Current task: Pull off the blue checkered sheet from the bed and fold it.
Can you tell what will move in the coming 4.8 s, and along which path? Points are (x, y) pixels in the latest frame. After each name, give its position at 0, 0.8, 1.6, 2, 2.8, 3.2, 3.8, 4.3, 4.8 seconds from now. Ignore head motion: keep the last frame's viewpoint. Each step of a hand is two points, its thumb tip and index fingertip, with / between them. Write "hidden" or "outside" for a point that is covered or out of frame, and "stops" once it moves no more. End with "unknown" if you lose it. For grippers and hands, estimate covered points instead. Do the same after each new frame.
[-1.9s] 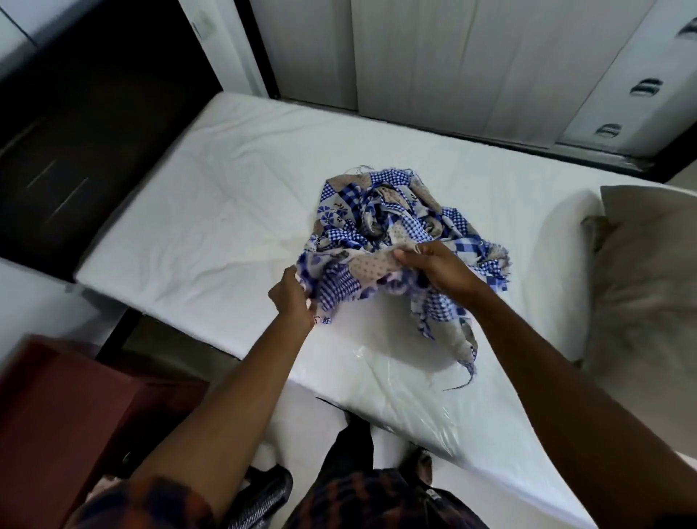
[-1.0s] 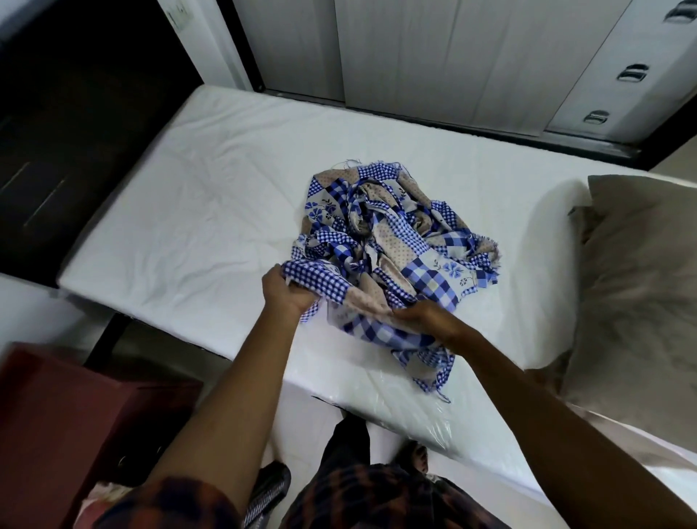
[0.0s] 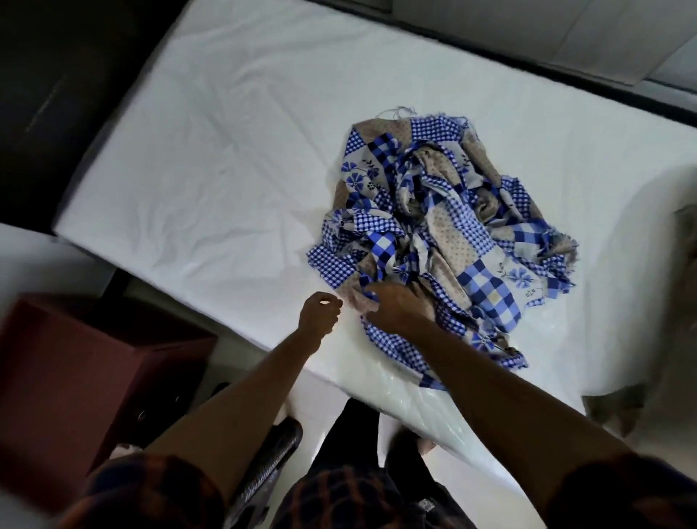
blue checkered patchwork sheet: (438, 235) (423, 216) (440, 238) (460, 260) (462, 254) (378, 234) (340, 203) (357, 221) (396, 238)
left hand: (337, 307)/(338, 305) (303, 232)/(312, 238) (233, 202)/(233, 177) (303, 223)/(308, 235) (288, 211)/(277, 237) (131, 182)/(143, 190) (74, 112)/(102, 104) (314, 135)/(294, 150) (341, 253)/(314, 263)
right hand: (367, 315)/(367, 289) (338, 240)/(335, 246) (373, 245)/(383, 256) (356, 241)/(346, 220) (340, 220)/(341, 206) (417, 208)/(412, 190) (484, 75)/(479, 71) (308, 121)/(343, 136) (456, 253)/(457, 247)

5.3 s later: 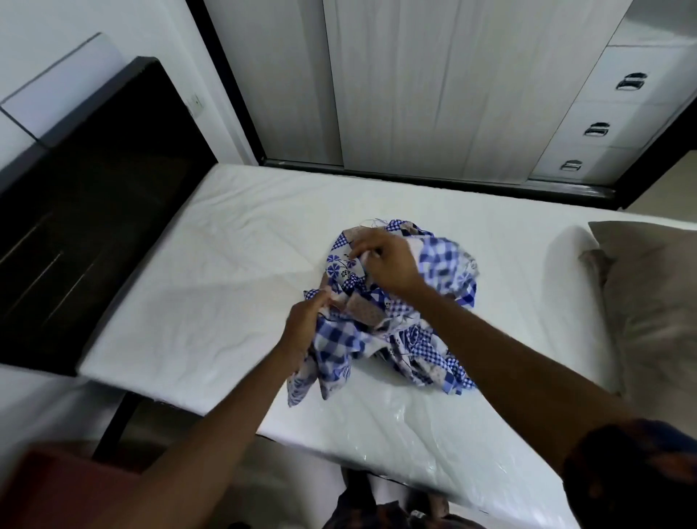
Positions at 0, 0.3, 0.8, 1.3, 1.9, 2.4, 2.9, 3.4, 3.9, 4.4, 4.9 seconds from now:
blue checkered patchwork sheet: (390, 311) (385, 308) (375, 302) (371, 316) (370, 318) (376, 313) (374, 315) (375, 293) (373, 312) (382, 315) (373, 314)
left hand: (333, 285)/(344, 302) (318, 313)/(336, 329) (339, 331)/(328, 347) (357, 386)/(350, 397) (351, 397)/(339, 407) (346, 348)/(330, 359) (334, 357)/(333, 362) (317, 310)/(321, 331) (299, 327)/(315, 335) (331, 356)/(330, 353) (317, 361)/(314, 336)
right hand: (373, 259)/(351, 257) (331, 352)/(322, 362) (364, 314)/(368, 322) (389, 326)/(401, 341) (388, 320)/(389, 338) (332, 380)/(339, 388) (378, 330)/(369, 335) (331, 305)/(332, 300) (312, 336)/(318, 342) (327, 303)/(336, 321) (323, 300)/(318, 307)

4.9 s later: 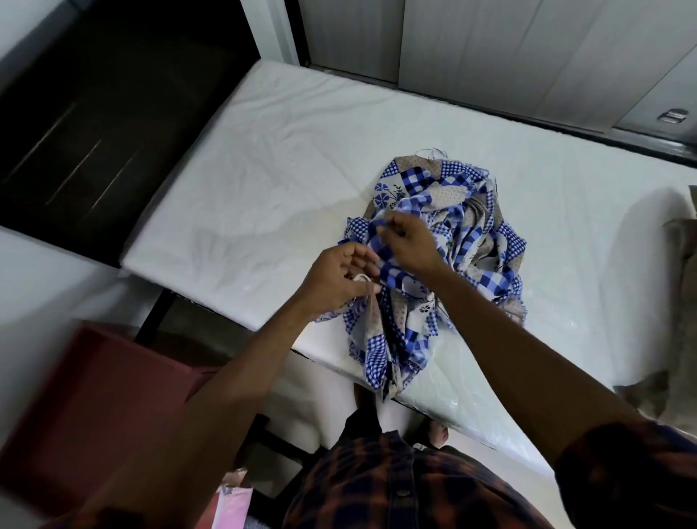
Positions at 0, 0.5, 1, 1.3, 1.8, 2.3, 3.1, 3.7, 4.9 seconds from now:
blue checkered patchwork sheet: (441, 251) (430, 255) (428, 256) (431, 254) (428, 254) (416, 262) (429, 254) (440, 251) (427, 261)
left hand: (375, 291)/(374, 265) (353, 289)/(355, 263) (327, 300)/(338, 300) (349, 290)/(359, 285) (359, 280)/(363, 282) (382, 280)/(385, 279) (387, 279)/(381, 276) (383, 255)/(384, 255) (359, 301)/(353, 260)
right hand: (384, 228)/(379, 235) (357, 290)/(349, 291) (385, 300)/(383, 308) (360, 288)/(360, 268) (392, 274)/(397, 298) (418, 239)/(413, 221) (394, 283)/(384, 278) (405, 283)/(402, 261) (458, 272)/(451, 266)

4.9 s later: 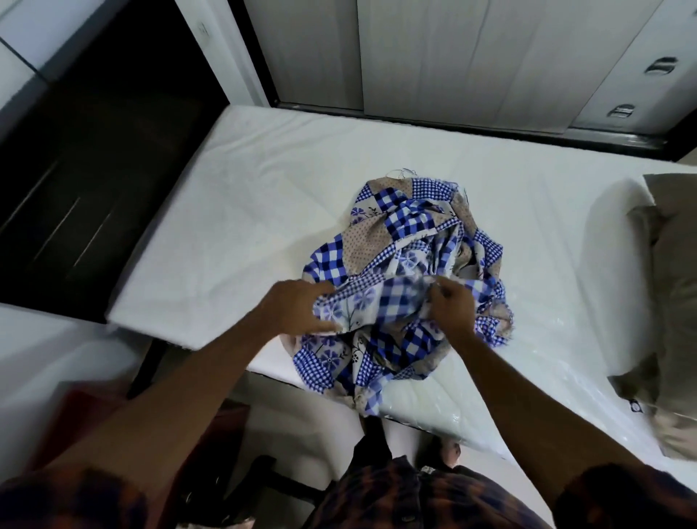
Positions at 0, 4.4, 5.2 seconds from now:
blue checkered patchwork sheet: (405, 279) hidden (378, 302)

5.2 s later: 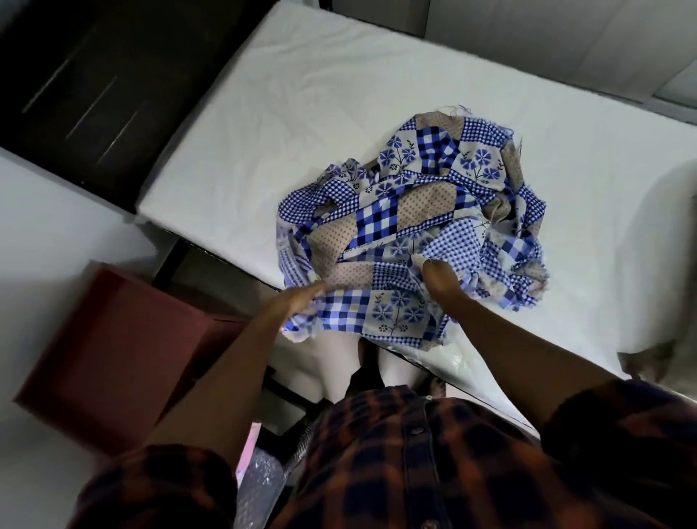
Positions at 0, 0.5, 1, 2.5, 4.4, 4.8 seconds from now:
blue checkered patchwork sheet: (412, 231) (415, 234) (419, 218) (420, 228) (404, 155) (409, 170)
left hand: (327, 284)/(325, 304) (300, 283)/(310, 293) (336, 253)/(328, 222) (327, 297)/(321, 286) (285, 211)/(266, 200) (258, 241)/(246, 257)
right hand: (421, 260)/(424, 273) (460, 295)/(463, 307) (446, 270)/(451, 283) (426, 322)/(426, 319) (552, 212)/(544, 221) (574, 237)/(546, 253)

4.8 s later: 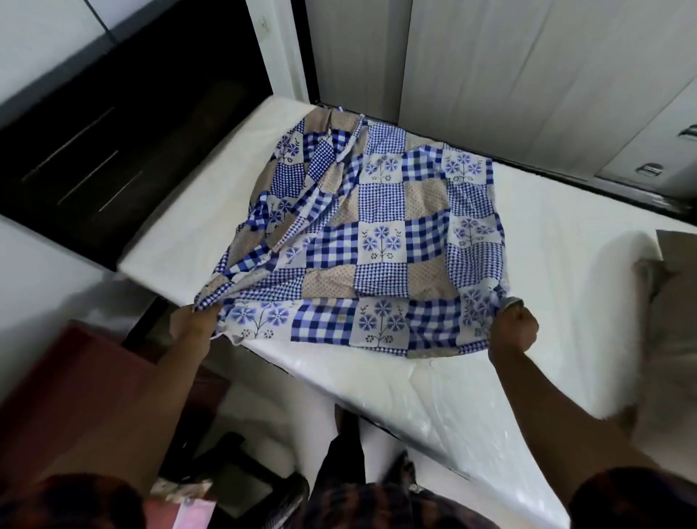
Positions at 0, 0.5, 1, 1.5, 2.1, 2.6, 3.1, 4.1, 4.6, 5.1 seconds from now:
blue checkered patchwork sheet: (368, 240) (332, 233) (329, 222) (337, 176) (352, 204) (381, 203) (361, 188) (363, 287) (362, 293) (368, 301)
left hand: (226, 302)/(213, 318) (241, 257)/(237, 262) (267, 237)/(262, 243) (313, 221)/(328, 192) (328, 191)/(338, 197) (360, 116)/(365, 108) (216, 158)/(227, 146) (261, 403)/(261, 398) (259, 414)/(259, 407) (267, 415)/(287, 414)
right hand: (519, 304)/(497, 318) (386, 237)/(385, 254) (375, 226)/(379, 251) (319, 205)/(318, 217) (363, 306)/(383, 285) (390, 301)/(403, 304) (479, 262)/(487, 248) (476, 371)/(475, 368) (483, 373)/(485, 369) (486, 388)/(480, 388)

